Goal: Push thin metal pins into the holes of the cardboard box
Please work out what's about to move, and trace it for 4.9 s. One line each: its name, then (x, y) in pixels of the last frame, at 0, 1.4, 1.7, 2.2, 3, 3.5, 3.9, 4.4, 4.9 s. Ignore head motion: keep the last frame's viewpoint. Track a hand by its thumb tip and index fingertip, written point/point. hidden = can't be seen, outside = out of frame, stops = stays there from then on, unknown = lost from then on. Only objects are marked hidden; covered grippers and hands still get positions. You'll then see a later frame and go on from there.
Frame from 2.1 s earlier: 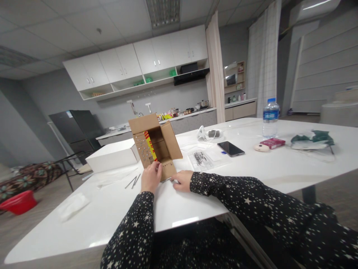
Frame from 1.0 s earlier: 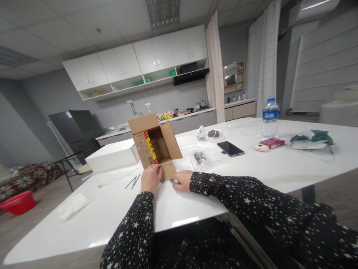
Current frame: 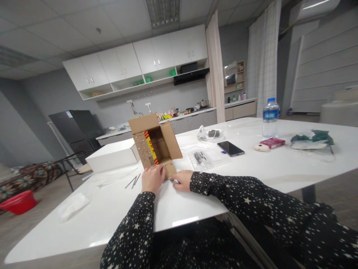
thin metal pin: hidden hidden hidden hidden (169, 178) (169, 177) (167, 172) (156, 165) (154, 165)
left hand: (164, 168)/(163, 169) (168, 172)/(168, 173) (170, 176)/(171, 177) (168, 180)/(170, 180) (168, 180)/(169, 181) (168, 179)/(169, 180) (167, 173)/(167, 174) (158, 166)/(158, 164) (154, 166)/(154, 164)

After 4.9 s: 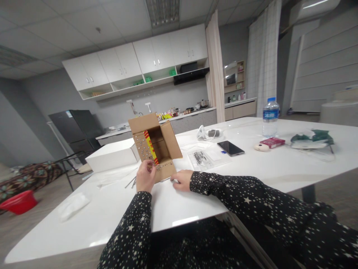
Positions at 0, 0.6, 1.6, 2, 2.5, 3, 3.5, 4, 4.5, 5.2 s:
left hand: (154, 166)/(154, 164) (155, 167)/(154, 165) (158, 167)/(157, 168) (159, 168)/(159, 168) (162, 171)/(161, 169) (162, 171)/(161, 167) (162, 171)/(161, 168) (167, 176)/(167, 176) (169, 178)/(169, 179) (168, 179)/(169, 179)

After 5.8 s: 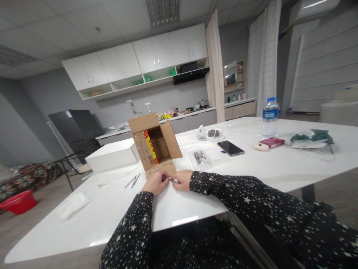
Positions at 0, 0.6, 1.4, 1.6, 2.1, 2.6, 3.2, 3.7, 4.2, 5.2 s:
thin metal pin: (169, 179) (168, 177) (163, 168) (162, 168) (161, 166) (161, 166) (162, 166) (162, 166) hidden hidden
left hand: (167, 179)/(168, 180) (167, 177)/(168, 179) (163, 170)/(164, 169) (163, 169)/(164, 168) (163, 167)/(164, 165) (162, 167)/(163, 165) (163, 167)/(164, 166) (164, 167)/(165, 166) (164, 166)/(165, 166) (162, 166)/(162, 164)

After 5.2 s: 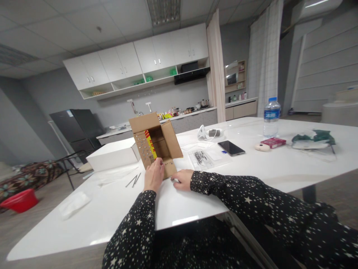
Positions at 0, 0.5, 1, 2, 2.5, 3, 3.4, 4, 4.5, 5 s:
left hand: (163, 165)/(163, 163) (163, 165)/(164, 164) (164, 166)/(164, 164) (163, 167)/(164, 165) (164, 167)/(165, 166) (168, 171)/(170, 171) (170, 176)/(172, 176) (168, 178)/(171, 179) stops

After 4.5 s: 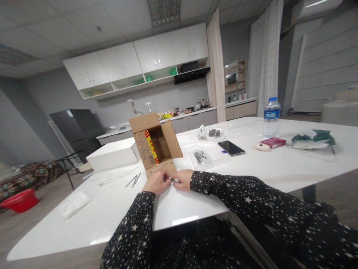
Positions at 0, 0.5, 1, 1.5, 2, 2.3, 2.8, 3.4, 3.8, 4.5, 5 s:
thin metal pin: hidden (170, 179) (170, 178) (170, 178) (170, 178) (169, 176) (167, 171) (166, 168) (169, 170) (170, 172) hidden
left hand: (168, 180)/(168, 180) (169, 179)/(168, 181) (170, 179)/(168, 181) (170, 179)/(168, 181) (170, 179)/(168, 180) (170, 179)/(168, 180) (167, 173)/(168, 172) (166, 171)/(168, 168) (168, 172)/(170, 170) (170, 174)/(172, 175) (170, 176)/(174, 178)

